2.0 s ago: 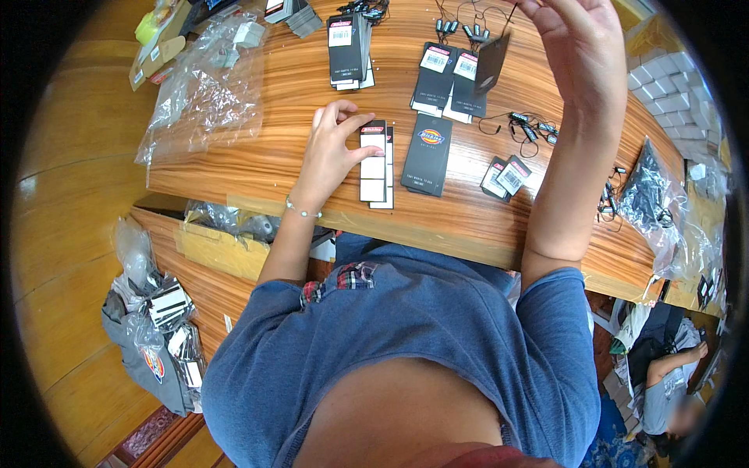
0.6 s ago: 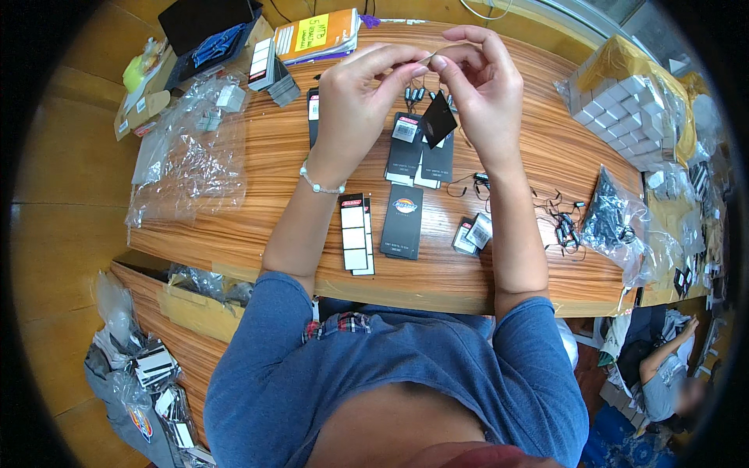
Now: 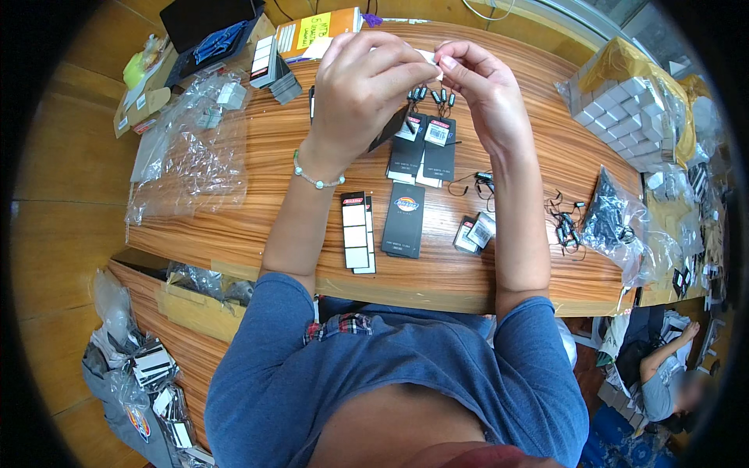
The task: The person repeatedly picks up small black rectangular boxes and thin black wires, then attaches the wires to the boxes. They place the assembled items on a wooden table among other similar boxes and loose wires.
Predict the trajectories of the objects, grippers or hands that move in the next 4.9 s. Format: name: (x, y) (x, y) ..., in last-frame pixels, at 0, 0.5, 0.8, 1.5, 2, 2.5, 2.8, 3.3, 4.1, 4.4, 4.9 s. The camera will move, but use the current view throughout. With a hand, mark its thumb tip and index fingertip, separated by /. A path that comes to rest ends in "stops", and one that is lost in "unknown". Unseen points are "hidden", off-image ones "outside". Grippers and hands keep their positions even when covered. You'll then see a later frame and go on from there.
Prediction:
black hang tag: (392, 126) (439, 123) (473, 123) (423, 131) (441, 126) (420, 124) (428, 140) (456, 123) (409, 136) (407, 139) (407, 143)
white grid tag: (426, 57) (412, 80) (422, 114) (417, 138) (439, 133) (418, 129) (426, 145) (455, 128) (402, 171) (402, 171) (399, 178)
black string with seal: (414, 109) (461, 83) (461, 90) (437, 71) (434, 85) (429, 94) (420, 93) (446, 46) (431, 79) (421, 87) (417, 94)
left hand: (419, 78)/(430, 69) (421, 85)/(433, 71) (429, 92)/(440, 88) (426, 66)/(427, 69) (427, 79)/(424, 85) (426, 86)/(424, 98) (423, 87)/(424, 99) (432, 71)/(423, 48) (407, 110)/(409, 103) (403, 114)/(401, 97) outside
right hand: (445, 58)/(434, 56) (541, 43)/(529, 37) (542, 43)/(538, 42) (454, 73)/(453, 53) (447, 86)/(452, 70) (437, 88)/(445, 70) (429, 90)/(430, 72) (444, 55)/(435, 62) (448, 26)/(439, 31) (427, 36)/(418, 39) (447, 38)/(445, 37)

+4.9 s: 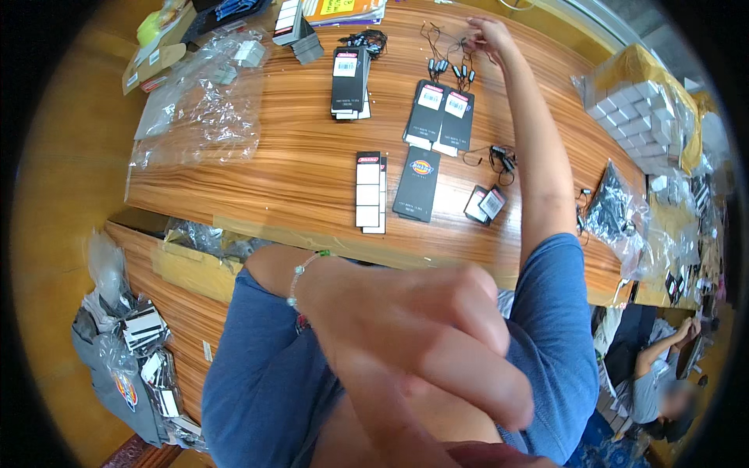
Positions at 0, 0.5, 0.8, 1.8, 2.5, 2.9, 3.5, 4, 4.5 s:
black hang tag: (417, 183) (417, 183) (417, 183) (422, 184) (442, 200) (449, 190) (463, 192) (474, 198) (502, 216)
small barcode tag: (491, 202) hidden hidden (494, 202) (446, 191) (450, 181) (469, 188) (479, 192) (508, 215)
black string with seal: hidden hidden hidden hidden hidden hidden (517, 177) (535, 168) (551, 160)
left hand: (439, 454)/outside (377, 177)/(370, 142) (370, 176)/(366, 145) (425, 189)/(434, 147) (440, 184)/(446, 167) (445, 174)/(451, 164) (464, 182)/(468, 178) (475, 184)/(482, 180) (510, 211)/(515, 207)
right hand: (475, 21)/(473, 20) (426, 179)/(442, 151) (428, 185)/(440, 154) (490, 209)/(506, 188) (481, 179)/(486, 169) (508, 151)/(512, 149) (515, 145)/(513, 139) (533, 174)/(538, 166) (554, 165)/(557, 152)

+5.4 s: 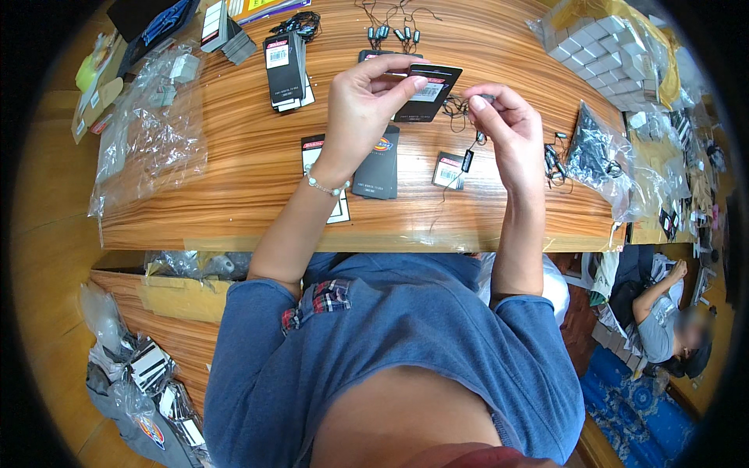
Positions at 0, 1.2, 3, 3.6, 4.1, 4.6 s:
black hang tag: (425, 94) (439, 92) (340, 130) (350, 129) (332, 137) (319, 126)
small barcode tag: (429, 85) (446, 85) hidden hidden hidden hidden
black string with seal: (468, 159) (426, 124) (330, 103) hidden hidden (314, 88)
white grid tag: (316, 161) (316, 161) (309, 109) (306, 110) (306, 119) (254, 67)
left hand: (423, 83)/(422, 63) (440, 99)/(442, 83) (303, 92)/(289, 76) (312, 86)/(301, 72) (307, 82)/(299, 68) (300, 78)/(305, 62)
right hand: (473, 99)/(465, 94) (448, 89)/(440, 96) (325, 80)/(329, 59) (329, 66)/(327, 49) (322, 74)/(320, 64) (322, 51)/(310, 57)

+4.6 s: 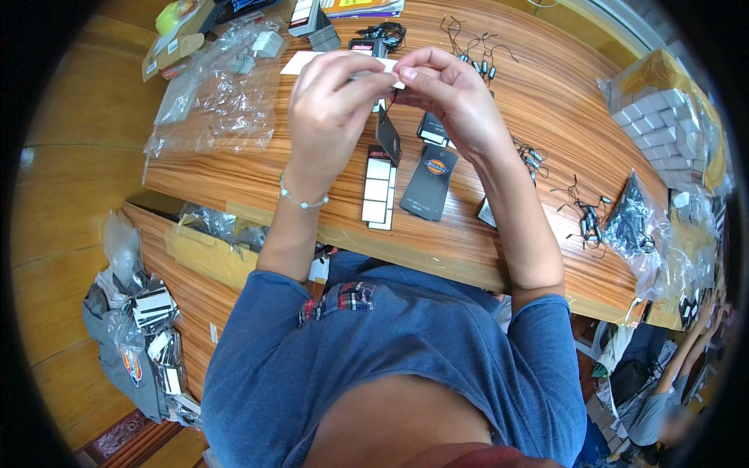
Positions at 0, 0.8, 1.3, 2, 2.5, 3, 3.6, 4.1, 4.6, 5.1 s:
black hang tag: (387, 136) (411, 148) (420, 85) (406, 80) (435, 118) (423, 129) (416, 132) (397, 169) (403, 160) (419, 114)
black string with seal: (391, 99) (439, 102) (429, 69) (383, 85) (380, 74) (387, 76) (386, 76) (377, 106) (375, 115) (436, 59)
white grid tag: (342, 66) (394, 140) (415, 77) (401, 80) (430, 120) (425, 135) (406, 156) (393, 173) (403, 162) hidden
left hand: (380, 87)/(389, 74) (405, 112)/(411, 92) (398, 92)/(400, 78) (396, 89)/(389, 78) (386, 78)/(386, 60) (389, 81)/(388, 62) (389, 81)/(388, 64) (374, 105)/(378, 91) (372, 115)/(377, 100) (409, 70)/(389, 42)
right hand: (406, 68)/(393, 70) (495, 32)/(492, 31) (470, 38)/(454, 29) (430, 54)/(420, 43) (416, 76)/(414, 65) (415, 77)/(420, 61) (415, 78)/(421, 61) (394, 117)/(393, 96) (384, 120)/(380, 105) (449, 45)/(428, 53)

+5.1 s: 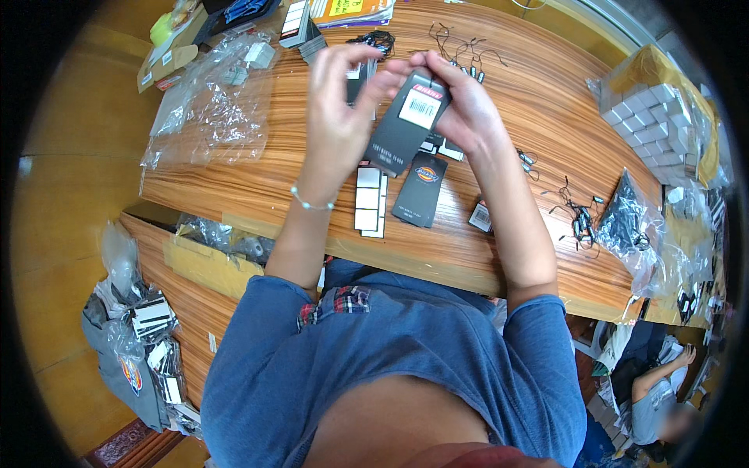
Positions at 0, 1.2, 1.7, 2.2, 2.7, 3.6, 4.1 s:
black hang tag: (407, 123) (447, 116) (461, 120) stops
small barcode tag: (421, 103) (452, 99) (463, 104) stops
black string with seal: (424, 68) (495, 69) (495, 75) (474, 72) (481, 75) hidden hidden
white grid tag: hidden (423, 139) (445, 148) (447, 152) (449, 153) (449, 153) hidden
black hang tag: (420, 190) (420, 190) (420, 190) (420, 190) (420, 190) (421, 212) (428, 191)
small barcode tag: (481, 216) (481, 216) (481, 216) (481, 216) (481, 216) (486, 222) (428, 178)
left hand: (395, 80)/(376, 53) (448, 100)/(456, 80) (456, 106)/(461, 85) (423, 145)/(419, 109) (428, 185)/(432, 146) (424, 200)/(423, 177) (426, 168)/(433, 152)
right hand: (436, 53)/(415, 62) (537, 48)/(526, 46) (544, 49)/(539, 40) (476, 32)/(474, 31) (514, 93)/(512, 82) (492, 217)/(499, 209) (496, 143)/(505, 139)

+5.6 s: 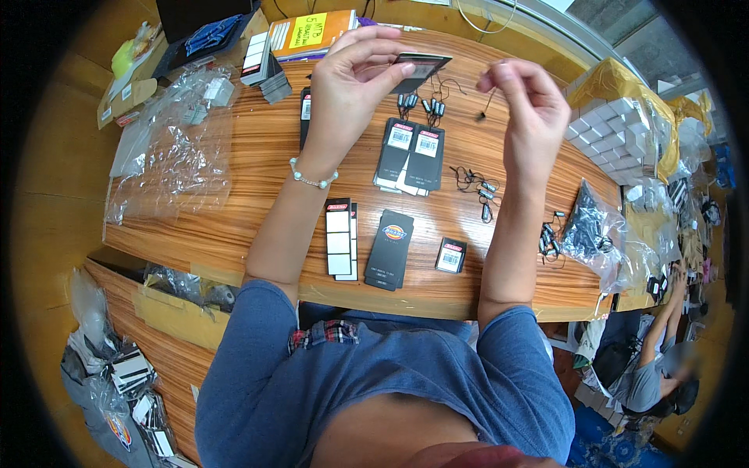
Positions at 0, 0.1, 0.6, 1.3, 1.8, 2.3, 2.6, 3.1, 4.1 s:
black hang tag: (418, 74) (413, 75) (423, 72) (429, 71) (428, 76) (435, 109) (460, 169) (397, 242) (384, 260)
small barcode tag: (421, 68) (416, 66) (425, 67) (430, 69) (429, 75) (453, 131) (467, 170) hidden hidden
black string with seal: (485, 110) (453, 89) (440, 83) (433, 97) (431, 87) (464, 96) (492, 119) (432, 211) (373, 217)
white grid tag: (338, 236) (338, 236) (338, 236) (338, 236) (338, 236) (338, 236) (338, 236) (336, 238) (339, 269)
left hand: (410, 70)/(409, 47) (410, 68)/(405, 44) (417, 73)/(414, 51) (423, 84)/(423, 68) (418, 88)/(418, 72) (430, 105)/(446, 92) (404, 121)/(412, 79) (336, 229)/(328, 187) (328, 202)/(313, 175)
right hand: (496, 69)/(492, 62) (453, 75)/(450, 73) (436, 79)/(439, 82) (437, 85)/(441, 86) (433, 75)/(428, 63) (535, 62)/(523, 57) (547, 76)/(532, 61) (426, 138)/(414, 104) (350, 184)/(337, 158)

